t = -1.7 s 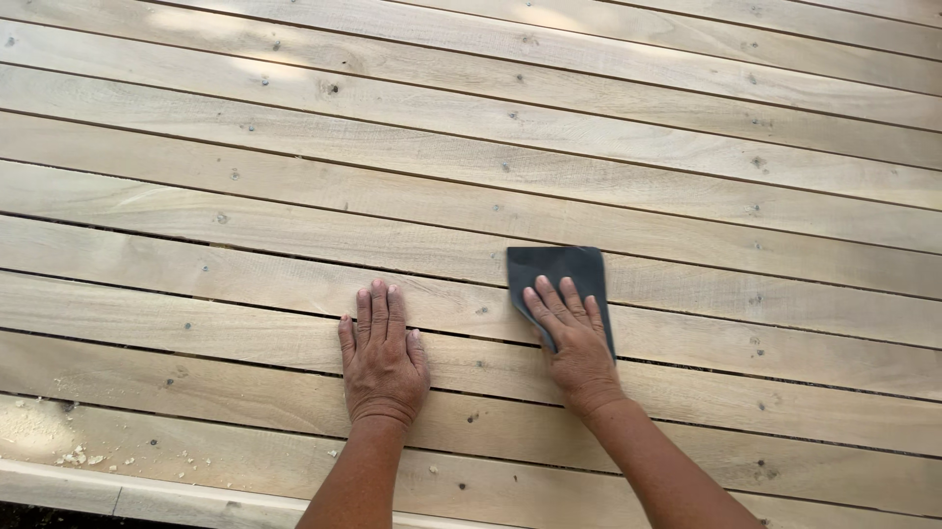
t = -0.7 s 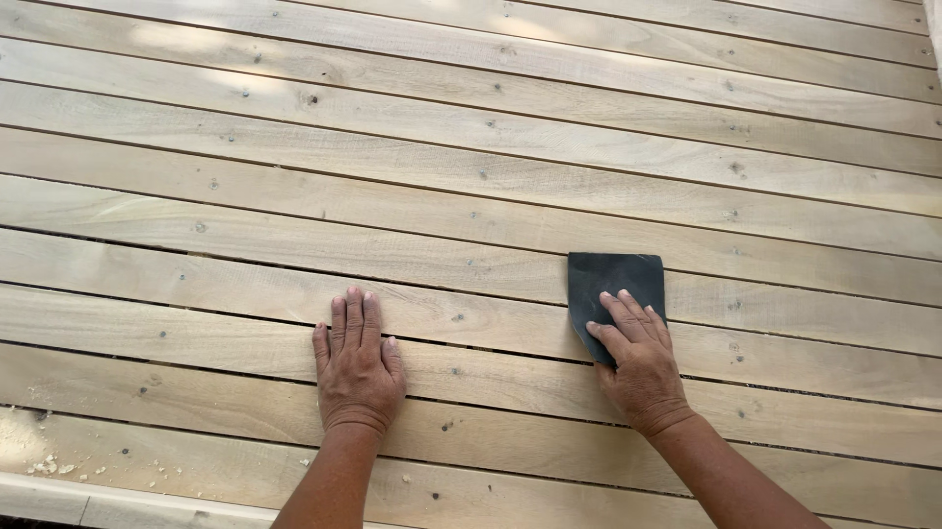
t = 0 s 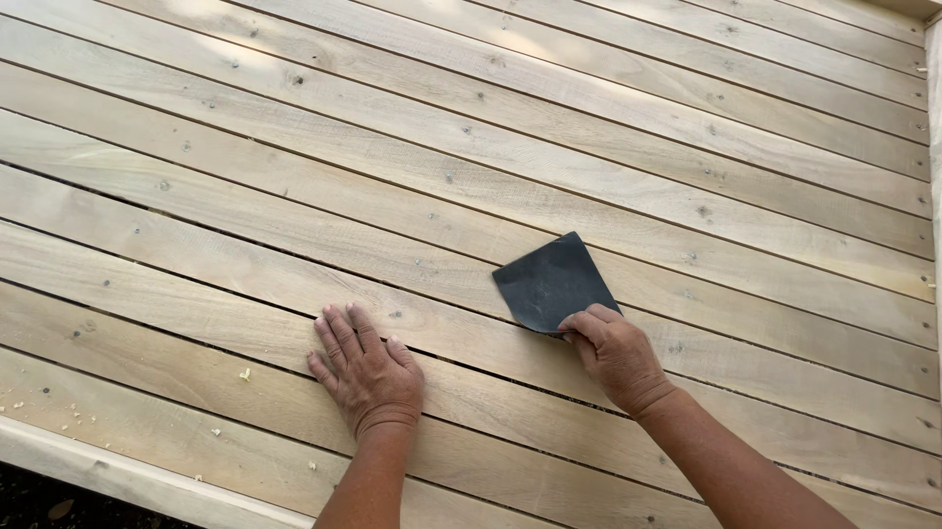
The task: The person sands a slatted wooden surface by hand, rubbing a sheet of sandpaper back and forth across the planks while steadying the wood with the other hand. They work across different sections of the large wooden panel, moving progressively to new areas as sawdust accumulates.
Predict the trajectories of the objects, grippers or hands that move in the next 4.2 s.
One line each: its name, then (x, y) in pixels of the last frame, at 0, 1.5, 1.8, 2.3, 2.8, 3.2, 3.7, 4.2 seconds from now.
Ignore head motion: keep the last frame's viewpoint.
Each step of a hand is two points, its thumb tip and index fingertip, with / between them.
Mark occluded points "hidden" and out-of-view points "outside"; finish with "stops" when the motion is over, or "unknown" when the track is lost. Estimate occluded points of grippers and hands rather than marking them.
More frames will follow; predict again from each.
dark gray sandpaper sheet: (556, 287) (562, 290) (632, 311) (454, 259) (639, 319) (610, 305) (471, 263) (677, 327)
left hand: (393, 340)/(348, 305) (396, 340)/(366, 298) (407, 316)/(368, 288) (416, 308)/(374, 278) stops
right hand: (570, 333)/(568, 328) (577, 339)/(569, 335) (654, 367)/(637, 357) (466, 310)/(457, 311) (664, 374)/(646, 363) (629, 353)/(613, 350) (475, 306)/(465, 309) (706, 382)/(688, 374)

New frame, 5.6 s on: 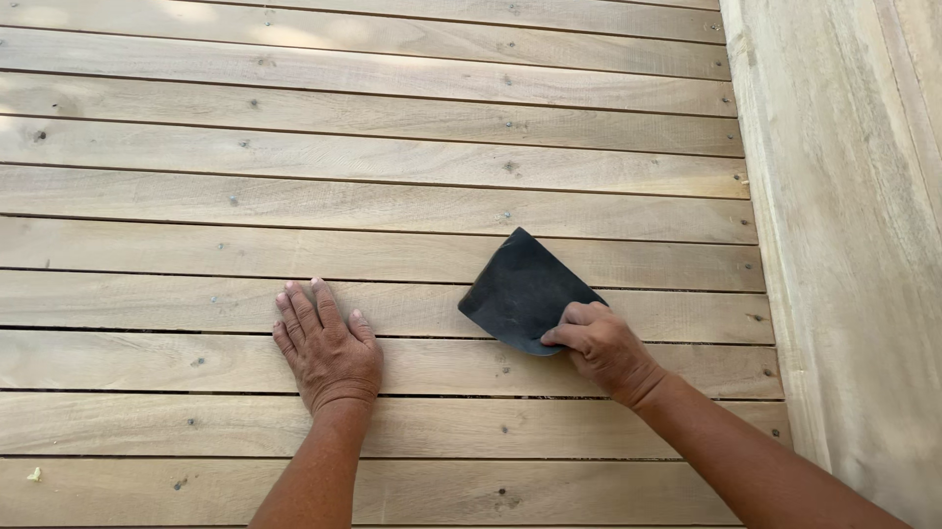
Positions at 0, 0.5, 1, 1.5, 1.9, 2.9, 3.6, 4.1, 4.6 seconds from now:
dark gray sandpaper sheet: (528, 292) (491, 291) (476, 289) (440, 288) (523, 291) (509, 290) (502, 292) (497, 288) (507, 288)
left hand: (353, 312)/(311, 279) (355, 310)/(312, 277) (355, 310)/(312, 278) (355, 310)/(312, 278) (355, 312)/(313, 279) (350, 314)/(313, 278) (350, 316)/(316, 279) (509, 347)/(517, 294) (512, 348)/(530, 342)
right hand: (571, 343)/(552, 344) (533, 340)/(521, 340) (511, 336)/(506, 337) (472, 334)/(471, 334) (549, 338)/(543, 338) (542, 334)/(539, 332) (536, 332)/(531, 333) (529, 337)/(526, 331) (710, 376)/(740, 345)

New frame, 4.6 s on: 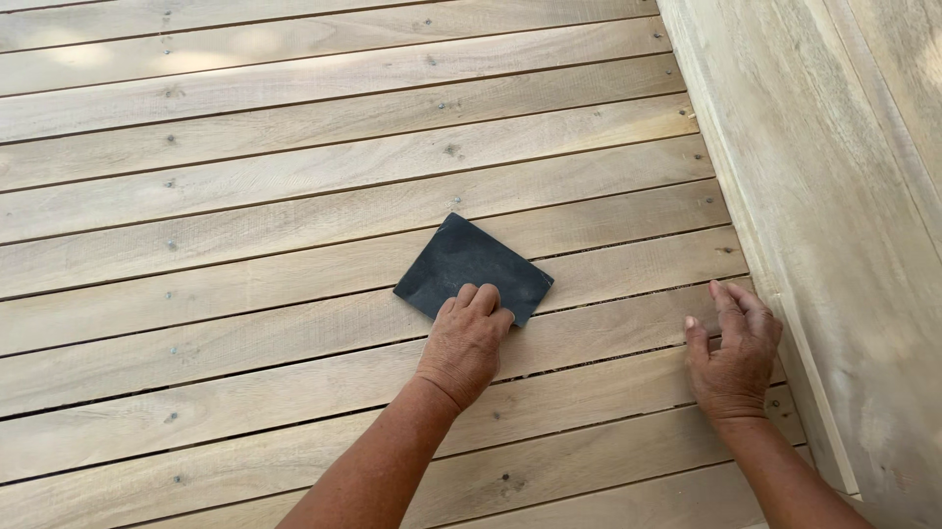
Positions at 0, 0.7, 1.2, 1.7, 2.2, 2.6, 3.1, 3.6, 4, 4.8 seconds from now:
dark gray sandpaper sheet: (471, 275) (547, 274) (676, 255) (657, 258) (504, 284) (549, 275) (393, 303) (49, 371) (160, 343) (5, 380)
left hand: (488, 334)/(505, 324) (594, 310)/(606, 307) (743, 284)/(732, 282) (713, 289)/(714, 288) (555, 316)/(564, 314) (594, 302)/(608, 302) (433, 335)/(448, 333) (124, 393)/(131, 392) (196, 381)/(210, 382) (75, 406)/(82, 402)
right hand: (690, 318)/(713, 282) (716, 325)/(725, 292) (730, 322)/(757, 282) (730, 328)/(756, 280) (730, 329)/(738, 285) (729, 327)/(726, 293) (559, 330)/(564, 293) (364, 353)/(386, 311) stops

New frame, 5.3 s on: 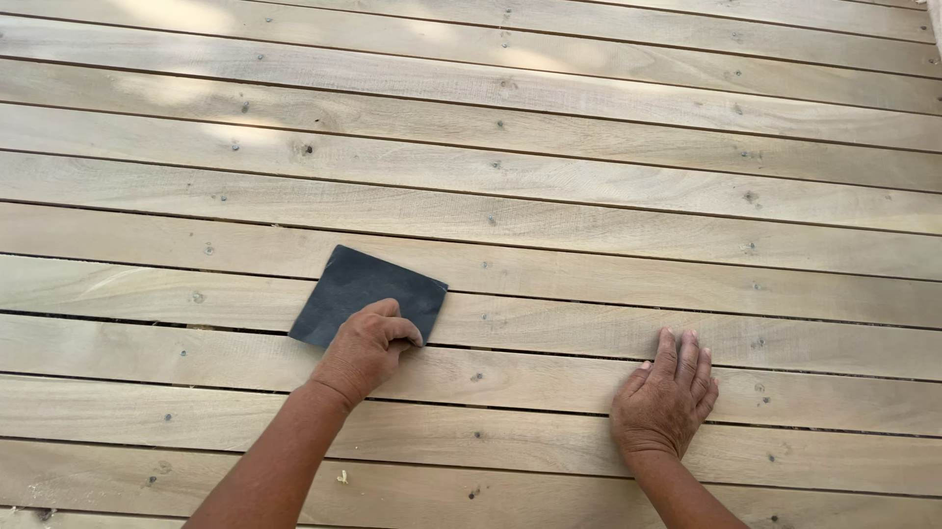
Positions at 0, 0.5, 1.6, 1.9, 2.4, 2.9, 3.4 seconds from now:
dark gray sandpaper sheet: (369, 304) (475, 307) (370, 305) (266, 299) (345, 304) (394, 305) (289, 300)
left hand: (412, 343)/(419, 344) (507, 353)/(517, 357) (398, 343)/(411, 345) (303, 336)/(313, 338) (373, 340)/(385, 345) (418, 342)/(434, 342) (330, 334)/(339, 337)
right hand: (642, 366)/(672, 329) (647, 362)/(672, 329) (478, 368)/(510, 334) stops

